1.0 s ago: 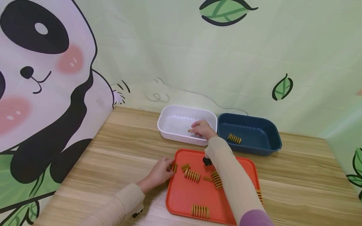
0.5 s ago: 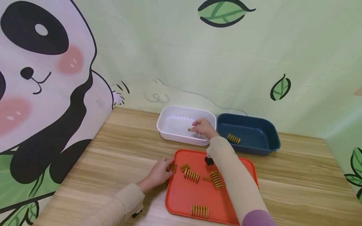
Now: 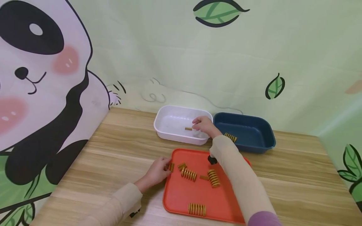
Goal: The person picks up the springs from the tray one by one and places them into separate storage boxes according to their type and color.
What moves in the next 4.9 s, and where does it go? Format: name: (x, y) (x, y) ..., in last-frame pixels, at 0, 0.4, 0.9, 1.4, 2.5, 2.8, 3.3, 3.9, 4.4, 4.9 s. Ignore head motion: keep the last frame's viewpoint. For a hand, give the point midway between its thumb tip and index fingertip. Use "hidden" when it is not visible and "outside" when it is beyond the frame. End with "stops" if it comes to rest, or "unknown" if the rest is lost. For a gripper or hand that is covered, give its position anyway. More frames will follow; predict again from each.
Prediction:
right hand: (189, 124) (192, 124) (195, 126) (198, 129) (201, 141) (201, 144) (202, 148) (201, 151) (202, 155) (204, 162)

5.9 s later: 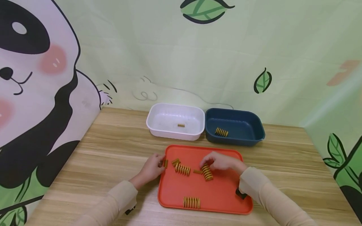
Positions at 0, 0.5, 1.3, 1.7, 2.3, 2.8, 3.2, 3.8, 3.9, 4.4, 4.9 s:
large gold spring: (207, 173) (205, 172) (204, 171) (205, 171) (205, 170) (206, 168) (206, 165) (207, 160) (207, 160) (208, 154) (211, 149)
right hand: (202, 164) (201, 164) (202, 165) (202, 166) (203, 165) (203, 163) (203, 160) (204, 157) (204, 156) (205, 151) (208, 147)

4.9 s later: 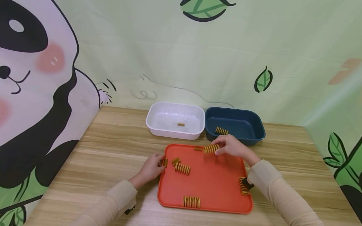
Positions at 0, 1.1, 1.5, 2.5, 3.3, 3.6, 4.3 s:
large gold spring: (212, 148) (216, 139) (218, 137) (226, 129) (231, 128) (233, 128) (235, 128)
right hand: (208, 146) (213, 138) (215, 136) (222, 128) (226, 127) (228, 127) (230, 128)

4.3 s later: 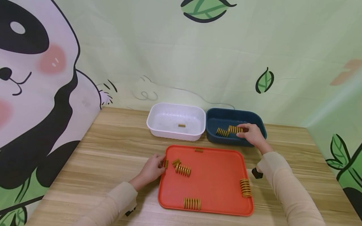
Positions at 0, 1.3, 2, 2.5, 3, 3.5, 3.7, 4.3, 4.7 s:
large gold spring: (236, 129) (238, 130) (237, 131) (237, 130) (235, 130) (233, 129) (232, 130) (230, 130) (228, 131)

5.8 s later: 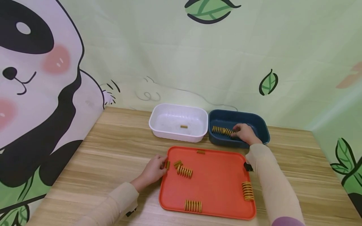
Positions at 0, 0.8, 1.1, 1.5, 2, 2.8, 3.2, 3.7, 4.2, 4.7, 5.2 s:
right hand: (226, 131) (228, 128) (230, 128) (230, 129) (231, 129) (229, 134) (227, 138) (226, 145) (227, 150) (229, 155) (230, 160)

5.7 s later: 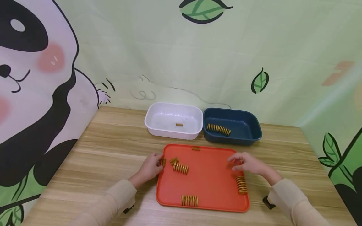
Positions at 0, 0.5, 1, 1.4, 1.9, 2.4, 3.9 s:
right hand: (224, 161) (225, 166) (224, 166) (223, 164) (219, 157) (216, 153) (203, 146)

